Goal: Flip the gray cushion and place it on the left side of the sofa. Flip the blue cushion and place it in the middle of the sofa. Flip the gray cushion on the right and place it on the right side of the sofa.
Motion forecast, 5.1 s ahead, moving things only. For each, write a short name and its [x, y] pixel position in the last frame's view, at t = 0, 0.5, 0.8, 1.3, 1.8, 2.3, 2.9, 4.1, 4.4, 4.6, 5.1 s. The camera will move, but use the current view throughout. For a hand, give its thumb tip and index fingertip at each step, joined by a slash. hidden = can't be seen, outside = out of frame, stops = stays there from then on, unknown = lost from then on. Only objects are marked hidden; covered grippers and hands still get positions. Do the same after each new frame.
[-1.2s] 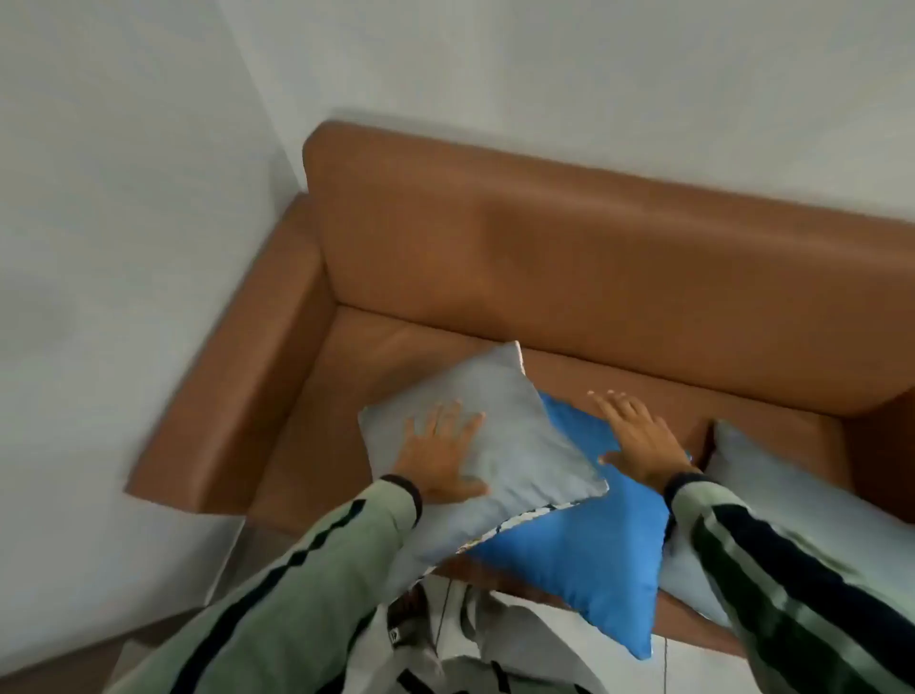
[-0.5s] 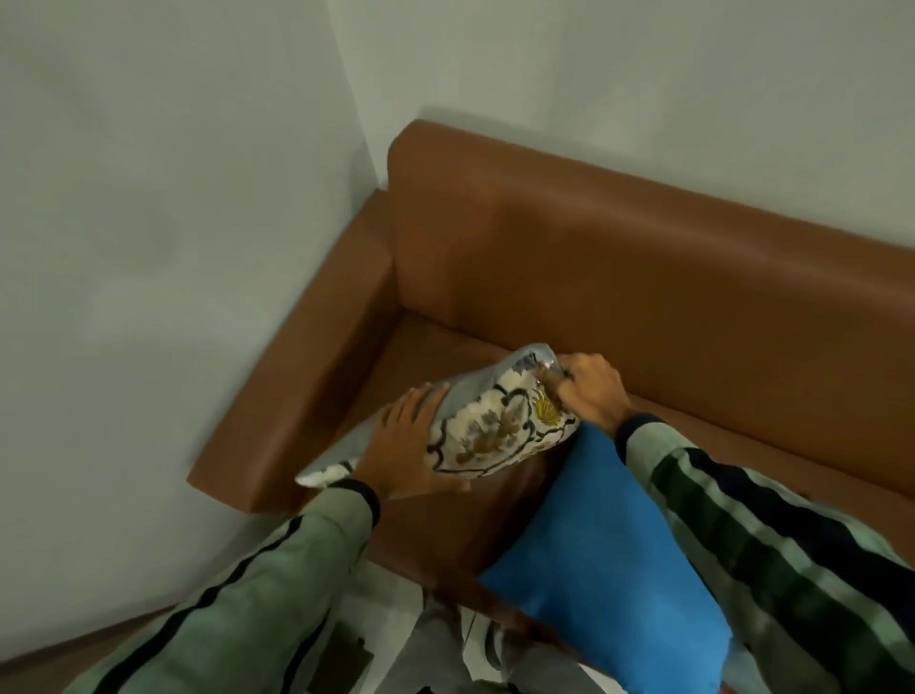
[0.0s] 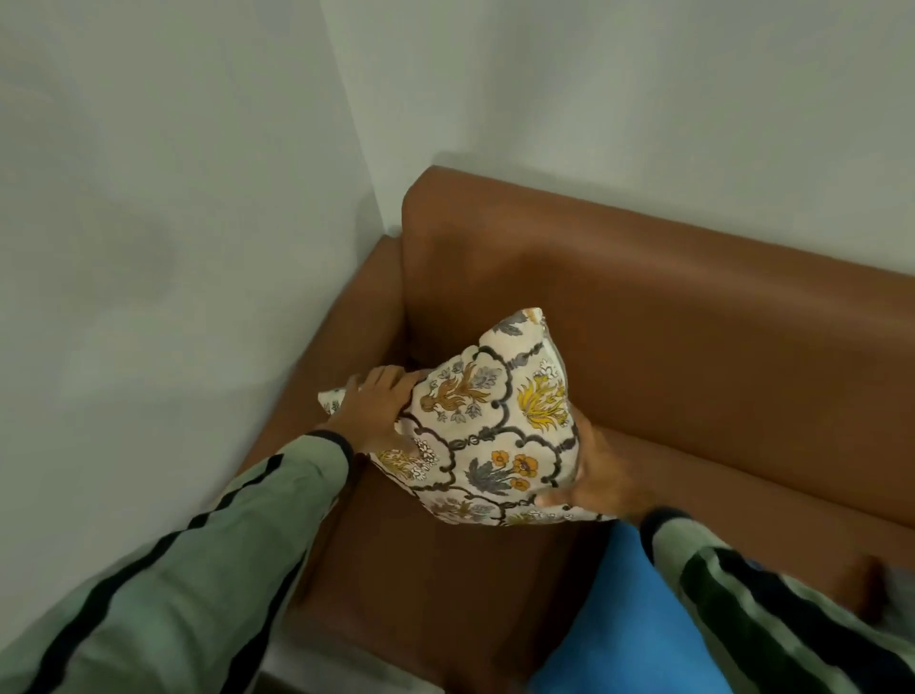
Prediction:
gray cushion with cream floral side: [479, 429] [508, 359] [504, 357] [465, 352] stops
blue cushion with fan-patterned side: [629, 637] [629, 637] [629, 637] [629, 637] [629, 637] [672, 564] [723, 455] [752, 458] stops
left hand: [419, 456]/[420, 373] [450, 375]/[440, 320] [450, 367]/[437, 308] [585, 655]/[606, 553] outside/[627, 662] [612, 597]/[601, 555] [694, 502]/[670, 424] outside/[913, 670] outside outside outside
right hand: [528, 499]/[558, 406] [551, 374]/[575, 348] [553, 374]/[603, 343] [798, 636]/[782, 557] outside/[783, 658] [882, 658]/[838, 579] [829, 524]/[858, 474] outside outside outside outside

